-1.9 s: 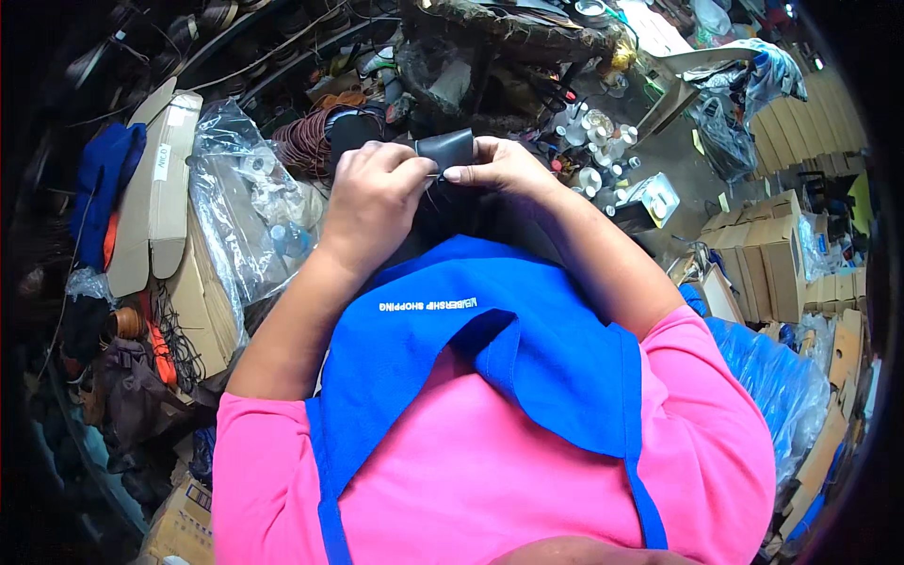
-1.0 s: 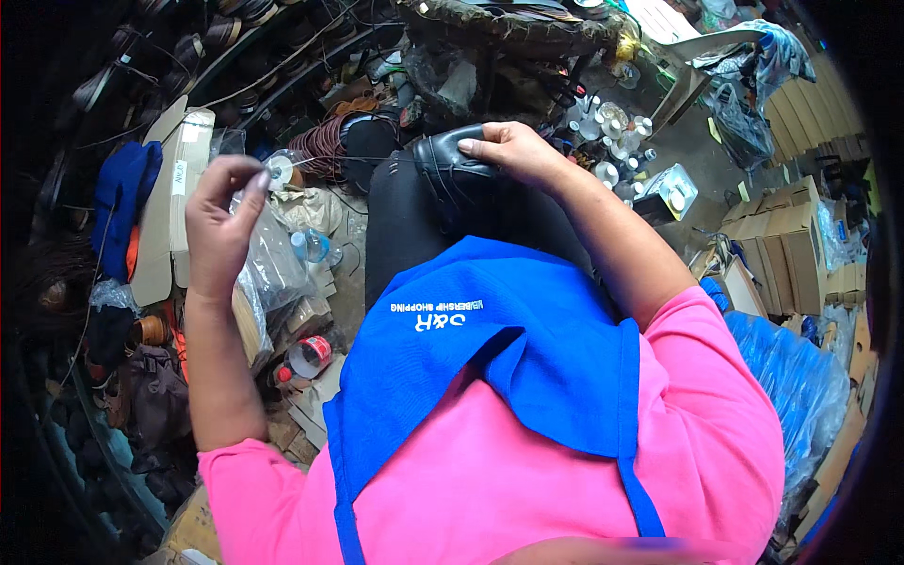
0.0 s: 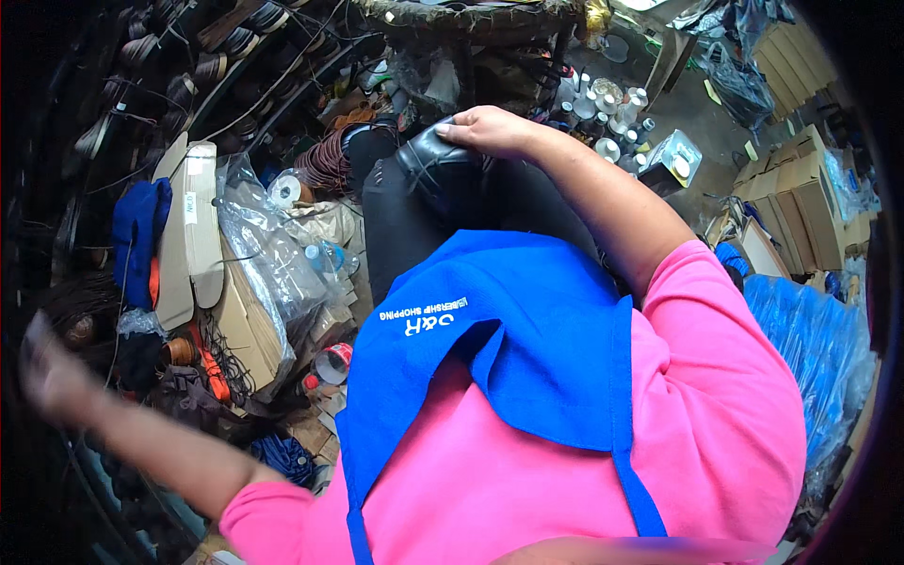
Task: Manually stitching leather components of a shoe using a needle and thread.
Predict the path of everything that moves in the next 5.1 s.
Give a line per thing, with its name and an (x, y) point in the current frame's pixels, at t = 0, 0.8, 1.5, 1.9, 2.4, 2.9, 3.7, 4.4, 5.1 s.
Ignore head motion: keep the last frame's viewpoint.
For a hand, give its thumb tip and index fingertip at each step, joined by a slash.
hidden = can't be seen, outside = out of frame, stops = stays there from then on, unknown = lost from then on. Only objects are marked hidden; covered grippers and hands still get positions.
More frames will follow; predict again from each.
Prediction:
black leather shoe: (439, 164) (428, 171) (415, 164) (419, 163) (412, 164) (415, 163) (421, 161) (427, 160) (427, 156)
black stitching thread: (380, 157) (471, 152) (498, 162) (513, 178) (476, 165) (504, 163) (498, 157) (519, 96) (592, 79)
right hand: (436, 134)/(444, 142) (521, 160)/(513, 137) (760, 216)/(763, 220) (722, 253)/(719, 243) (532, 184)/(534, 175) (608, 188)/(607, 188) (564, 141)/(559, 134) (631, 24)/(612, 21) unknown

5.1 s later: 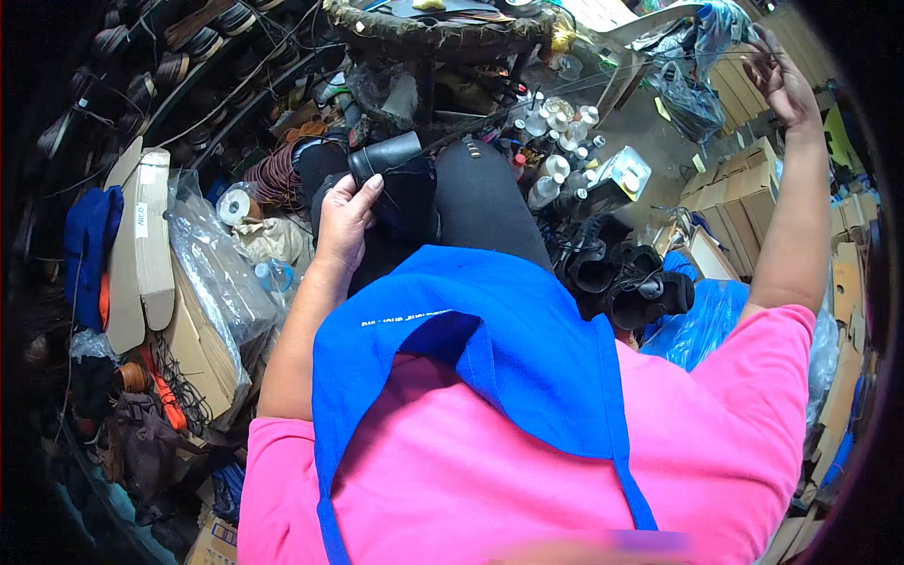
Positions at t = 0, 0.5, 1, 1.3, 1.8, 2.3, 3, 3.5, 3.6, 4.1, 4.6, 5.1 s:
black leather shoe: (391, 172) (402, 171) (403, 171) (403, 171) (403, 171) (417, 197) (431, 196) (438, 194) (432, 200) (413, 197) stops
black stitching thread: (551, 99) (482, 151) (393, 171) (341, 182) (369, 207) (522, 191) (545, 207) (541, 207) (454, 213) (424, 210) (421, 201) (426, 202)
left hand: (376, 177)/(382, 174) (385, 183)/(386, 180) (340, 189)/(326, 212) (150, 265)/(153, 287) (288, 211)/(280, 192) (425, 202)/(424, 203) (408, 182)/(413, 195) (410, 166)/(437, 172) (396, 169)/(429, 173) (389, 170)/(425, 175) (390, 160)/(427, 170) (393, 162)/(434, 173)
right hand: (767, 36)/(757, 25) (746, 186)/(746, 165) (443, 155)/(451, 166) (470, 141)/(491, 153) (541, 158)/(543, 153) (744, 173)/(744, 173) (870, 270)/(869, 264) (866, 233)/(866, 216) (821, 204)/(818, 183) (493, 179)/(476, 169) (457, 180)/(444, 178) (456, 179)/(452, 177)

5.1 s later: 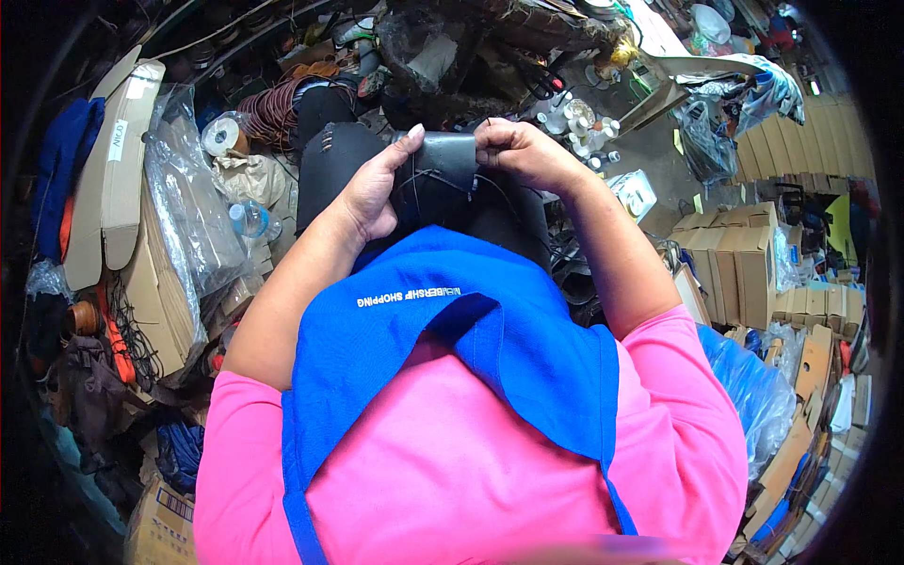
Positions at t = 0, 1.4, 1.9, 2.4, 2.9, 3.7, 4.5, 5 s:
black stitching thread: (438, 178) (442, 172) (441, 172) (445, 174) (443, 168) hidden hidden (517, 202)
left hand: (416, 128)/(457, 150) (425, 123)/(461, 146) (427, 125)/(461, 146) (431, 127)/(461, 151) (428, 127)/(459, 148) (425, 121)/(459, 137) (420, 126)/(447, 134) (434, 120)/(459, 138)
right hand: (477, 162)/(473, 159) (490, 157)/(480, 154) (486, 163)/(476, 159) (482, 170)/(472, 167) (472, 162)/(467, 154) (467, 163)/(469, 141) (390, 166)/(388, 148) (728, 244)/(723, 210)

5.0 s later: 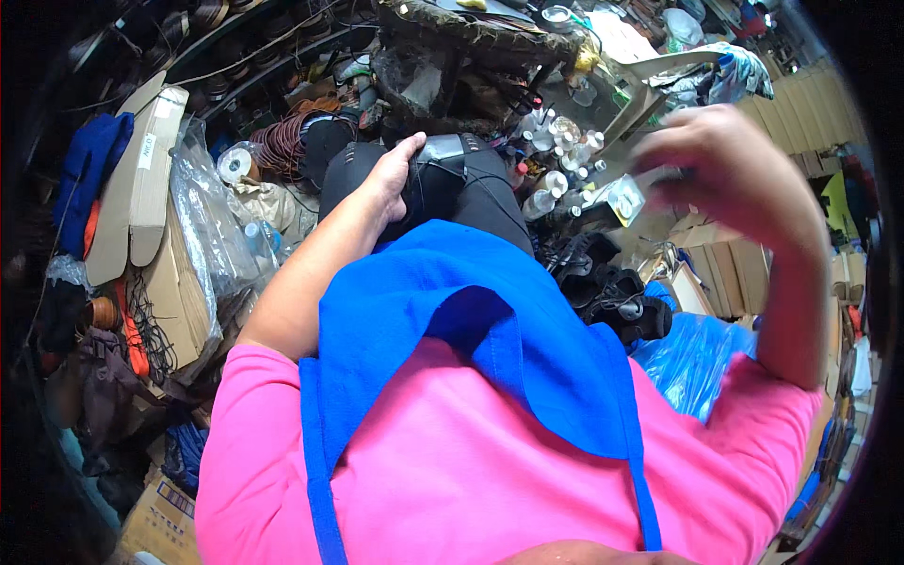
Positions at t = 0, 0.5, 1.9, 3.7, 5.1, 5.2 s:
black leather shoe: (438, 168) (427, 171) (398, 199) (398, 199) (412, 183) (415, 165)
black stitching thread: (487, 177) hidden (391, 197) (415, 203) (413, 199) (418, 187)
left hand: (425, 135)/(447, 150) (419, 161)/(405, 166) (340, 221)/(315, 248) (284, 179)/(286, 169) (396, 157)/(400, 157) (403, 149)/(411, 142)
right hand: (677, 182)/(664, 153) (814, 220)/(812, 194) (441, 175)/(472, 184) (497, 164)/(495, 163) (431, 182)/(447, 178) (429, 170)/(445, 165)

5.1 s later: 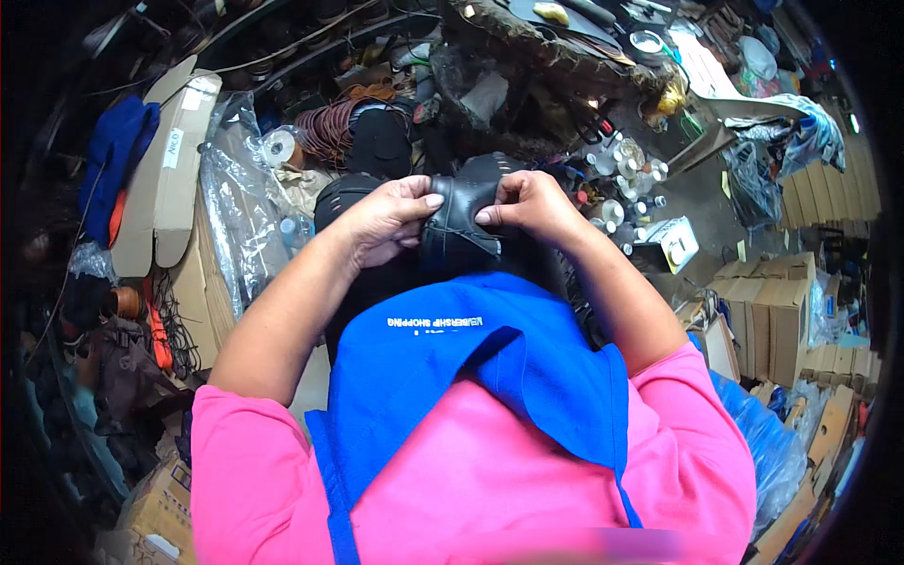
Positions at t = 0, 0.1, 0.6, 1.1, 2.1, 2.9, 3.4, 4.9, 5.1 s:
black leather shoe: (460, 222) (466, 203) (462, 218) (457, 199) (467, 213) (464, 215) (467, 213) (467, 220) (471, 219)
black stitching thread: (459, 234) (467, 223) (465, 239) (488, 203) (481, 226) (476, 226) (477, 221) (474, 232) (476, 232)
steel sewing needle: hidden hidden hidden hidden (502, 208) (487, 218) (485, 214) (477, 219) hidden
left hand: (445, 195)/(450, 191) (454, 189)/(465, 177) (438, 220)/(466, 155) (442, 203)/(450, 158) (447, 214)/(469, 161) (449, 213)/(468, 161) (455, 208)/(463, 158) (429, 218)/(442, 205) (438, 221)/(449, 207)
right hand: (482, 219)/(499, 215) (481, 207)/(499, 202) (478, 219)/(506, 194) (538, 206)/(524, 187) (516, 219)/(516, 213) (500, 223)/(496, 215) (500, 221)/(497, 212) (508, 227)/(489, 219) (504, 223)/(488, 217)

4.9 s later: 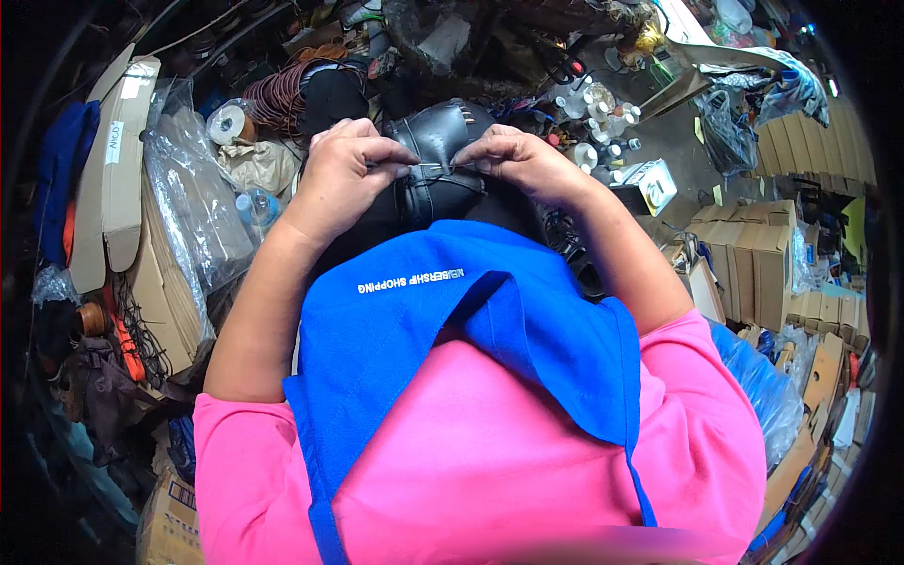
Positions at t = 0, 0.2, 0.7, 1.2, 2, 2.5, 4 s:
black stitching thread: (444, 179) (446, 180) (447, 182) (449, 184) (438, 182) (437, 180) (439, 210)
steel sewing needle: (445, 165) hidden hidden hidden (444, 170) (440, 168) (450, 195)
left hand: (392, 168)/(406, 152) (402, 171)/(414, 154) (406, 169)/(416, 161) (409, 175)/(420, 168) (396, 174)/(415, 164) (395, 177)/(407, 165) (416, 208)/(413, 189)
right hand: (481, 171)/(459, 164) (476, 167)/(457, 162) (477, 174)/(456, 167) (477, 175)/(457, 167) (469, 182)/(453, 163) (466, 180)/(457, 163) (459, 213)/(455, 186)

